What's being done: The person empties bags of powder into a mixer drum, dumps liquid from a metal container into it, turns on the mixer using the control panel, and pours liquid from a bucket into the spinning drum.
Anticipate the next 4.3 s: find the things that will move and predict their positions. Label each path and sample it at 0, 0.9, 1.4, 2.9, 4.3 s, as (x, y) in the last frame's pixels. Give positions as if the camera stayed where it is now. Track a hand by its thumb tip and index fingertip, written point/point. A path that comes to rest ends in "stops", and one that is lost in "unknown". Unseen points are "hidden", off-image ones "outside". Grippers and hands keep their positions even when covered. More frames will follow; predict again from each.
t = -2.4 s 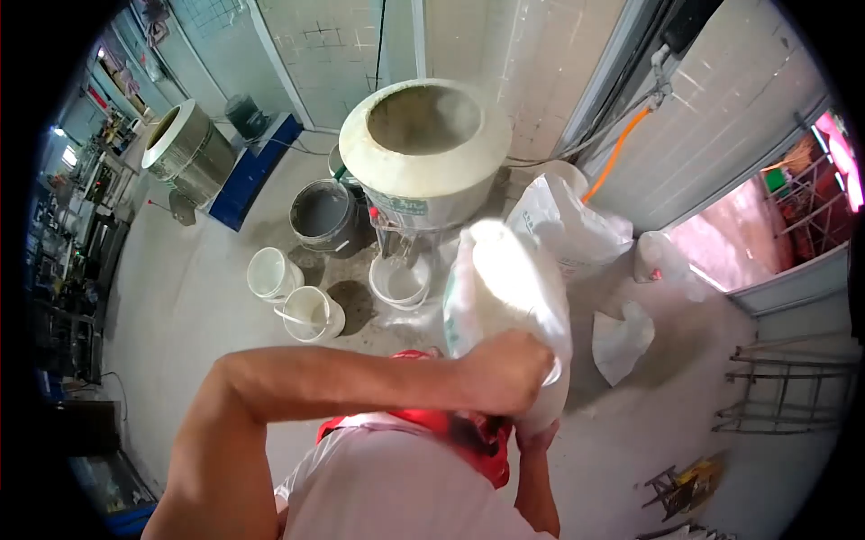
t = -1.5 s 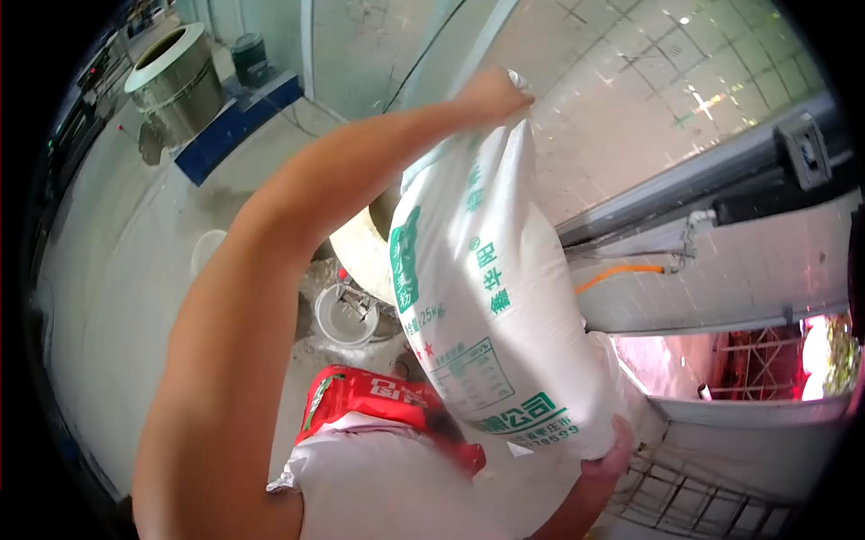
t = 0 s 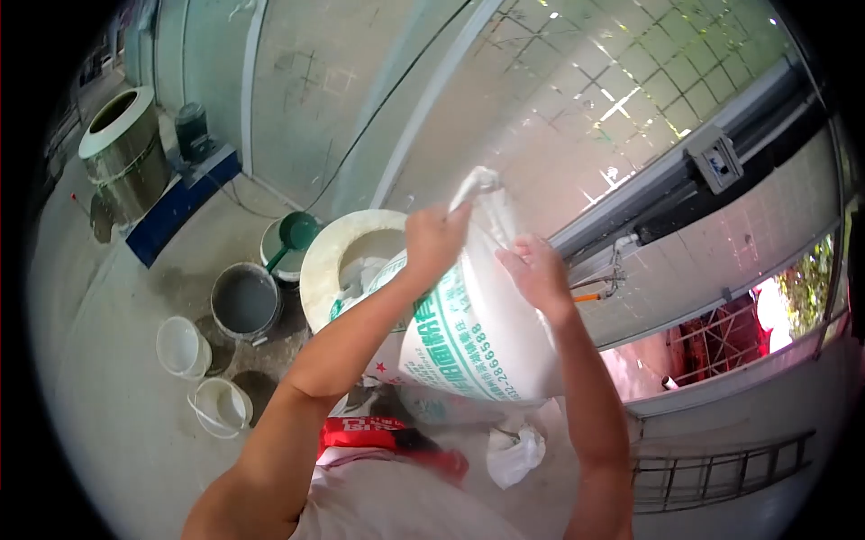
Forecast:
white flour sack with green print: (466, 317) (443, 301) (446, 304) (507, 255) (491, 264)
left hand: (468, 208)/(454, 220) (461, 172)/(462, 169) (467, 156)/(462, 163) (545, 28)/(519, 21) (351, 242)/(345, 246)
right hand: (510, 247)/(519, 239) (521, 225)/(516, 224) (512, 235)/(516, 234) (620, 149)/(607, 153) (671, 172)/(670, 162)

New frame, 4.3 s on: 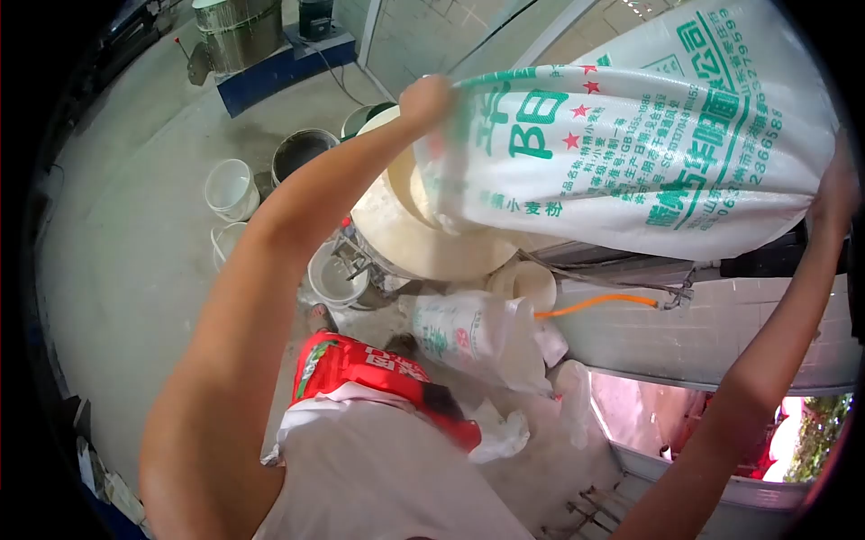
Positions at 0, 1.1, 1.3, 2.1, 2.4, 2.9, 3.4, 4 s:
white flour sack with green print: (629, 155) (644, 140) (651, 145) (643, 178) (639, 185) (642, 204) (282, 381) outside
left hand: (454, 91)/(445, 97) (463, 75)/(452, 80) (465, 67)/(456, 70) (485, 56)/(480, 57) (495, 52)/(489, 54) (543, 31)/(559, 7) unknown

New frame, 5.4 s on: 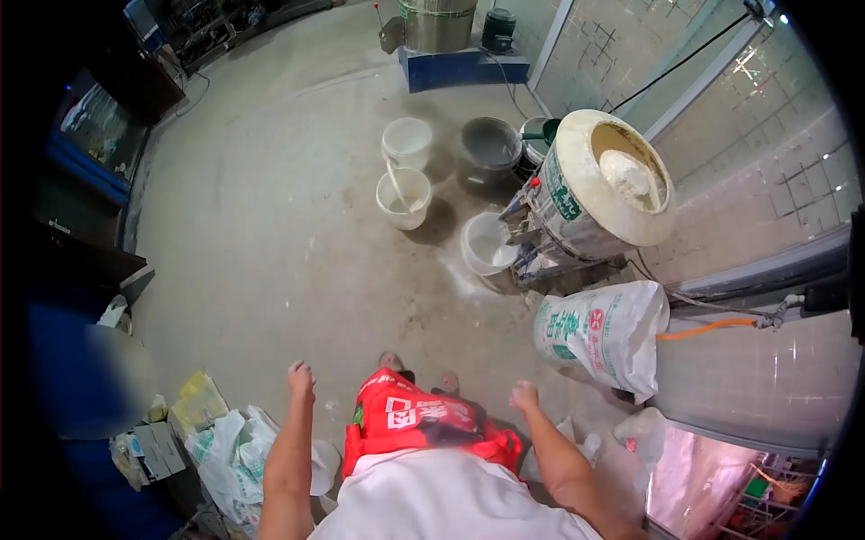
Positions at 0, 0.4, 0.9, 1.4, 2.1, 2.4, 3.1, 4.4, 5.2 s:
white plastic bucket with raised handle: (404, 197) (404, 197) (404, 195) (348, 188) (328, 206) (328, 206) (328, 206) hidden hidden
large grey bucket with wire handle: (488, 150) (488, 150) (488, 150) (488, 150) (485, 139) (485, 132) (482, 128) (508, 75) (547, 82)
left hand: (308, 367)/(304, 359) (366, 230)/(357, 227) (398, 176)/(397, 184) (339, 175)/(335, 176) (315, 205)/(309, 216) (319, 194)/(314, 205) (330, 179)/(326, 191) (423, 85)/(430, 106) (453, 54)/(460, 76)
right hand: (515, 391)/(514, 381) (515, 346)/(516, 341) (464, 191)/(467, 188) (442, 134)/(441, 130) (451, 144)/(450, 145) (478, 124)/(483, 123) (480, 120)/(484, 126) outside (595, 14)/(596, 18)

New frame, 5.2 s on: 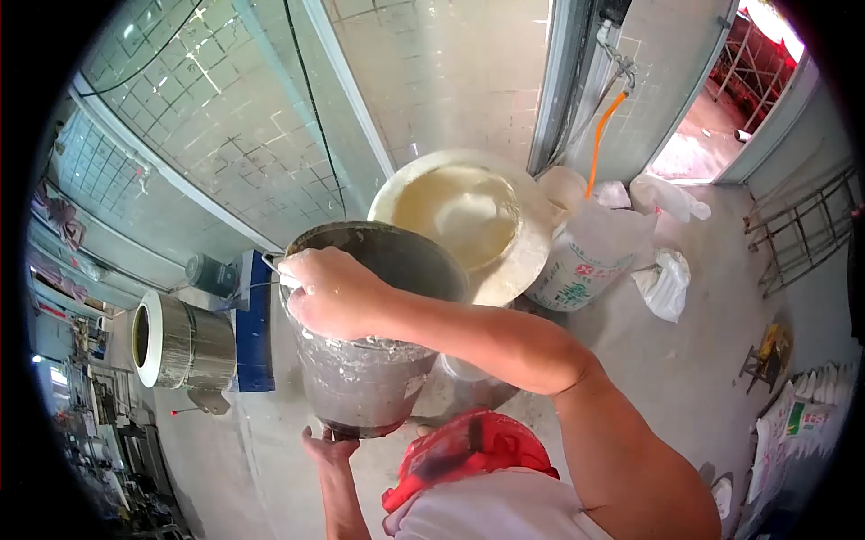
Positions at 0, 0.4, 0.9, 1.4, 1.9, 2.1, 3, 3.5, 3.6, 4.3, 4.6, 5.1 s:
large grey bucket with wire handle: (370, 337) (372, 323) (376, 320) (377, 320) (378, 321) (379, 322) (374, 328) (379, 326) (379, 324) (388, 320) stops
left hand: (308, 428)/(333, 418) (293, 423)/(319, 415) (290, 420)/(316, 412) (282, 422)/(308, 410) (280, 422)/(306, 410) (282, 423)/(304, 410) (268, 414)/(289, 395) (267, 404)/(289, 388) (268, 407)/(289, 389) (275, 421)/(291, 403) (272, 420)/(286, 401) (273, 415)/(285, 397)
right hand: (301, 293)/(308, 290) (327, 247)/(333, 247) (343, 238)/(347, 239) (350, 228)/(356, 230) (351, 227)/(360, 227) (358, 226)/(364, 225) (354, 258)/(357, 252) (354, 264)/(355, 252) (355, 262)/(357, 252) (357, 260)/(352, 248) (353, 269)/(349, 255) (353, 272)/(346, 255)

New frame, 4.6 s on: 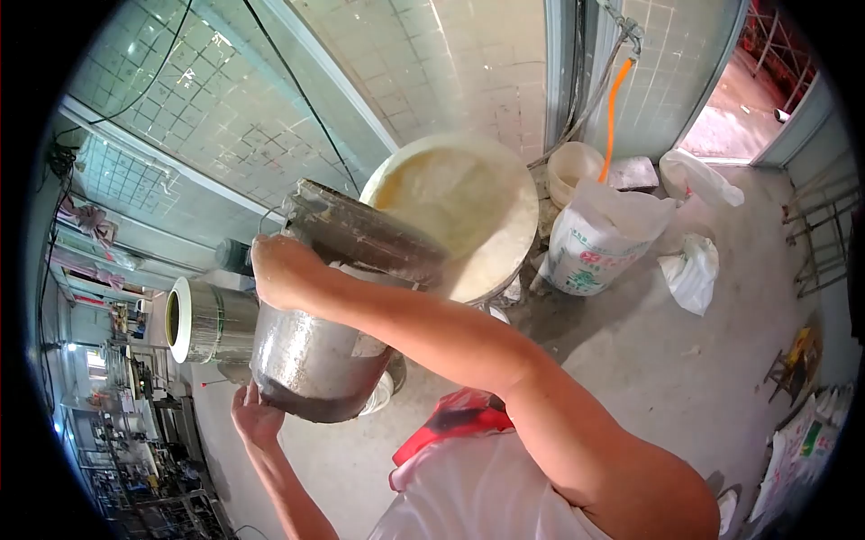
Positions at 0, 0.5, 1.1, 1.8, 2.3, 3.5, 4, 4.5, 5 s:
large grey bucket with wire handle: (338, 305) (338, 304) (342, 297) (344, 292) (345, 280) (357, 184) (419, 134) (457, 107) (467, 94)
left hand: (242, 388)/(255, 374) (240, 384)/(252, 370) (230, 378)/(244, 363) (228, 371)/(239, 359) (222, 348)/(231, 332) (210, 252)/(203, 216) (326, 129)/(322, 89) (445, 91)/(441, 64) (445, 77)/(439, 53)
right hand: (270, 273)/(271, 261) (272, 275)/(271, 260) (279, 264)/(279, 250) (291, 251)/(290, 235) (305, 233)/(306, 212) (391, 179)/(397, 172) (455, 174)/(458, 168) (488, 178)/(492, 173) (493, 171)/(496, 166)

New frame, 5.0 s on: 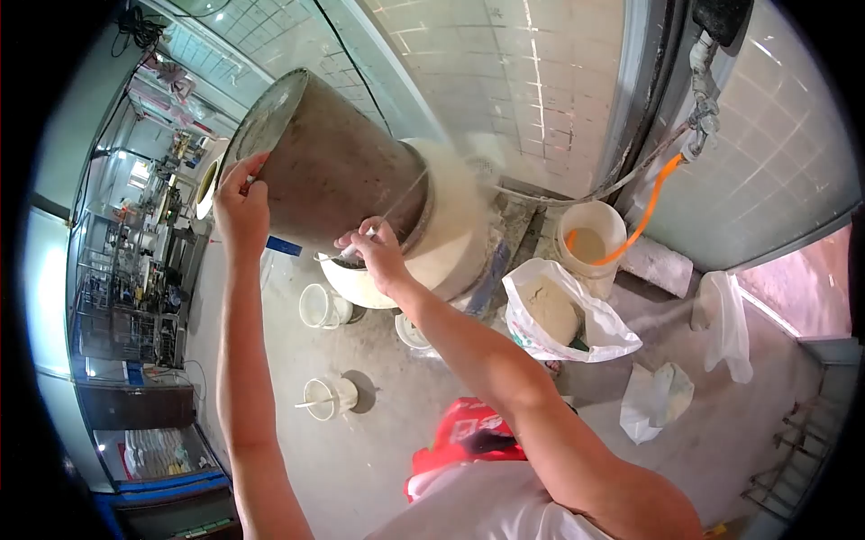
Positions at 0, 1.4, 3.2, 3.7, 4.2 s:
large grey bucket with wire handle: (328, 167) (326, 147) hidden hidden (325, 172)
left hand: (255, 184)/(265, 153) (259, 148)/(245, 166) unknown
right hand: (355, 235)/(362, 230) outside unknown

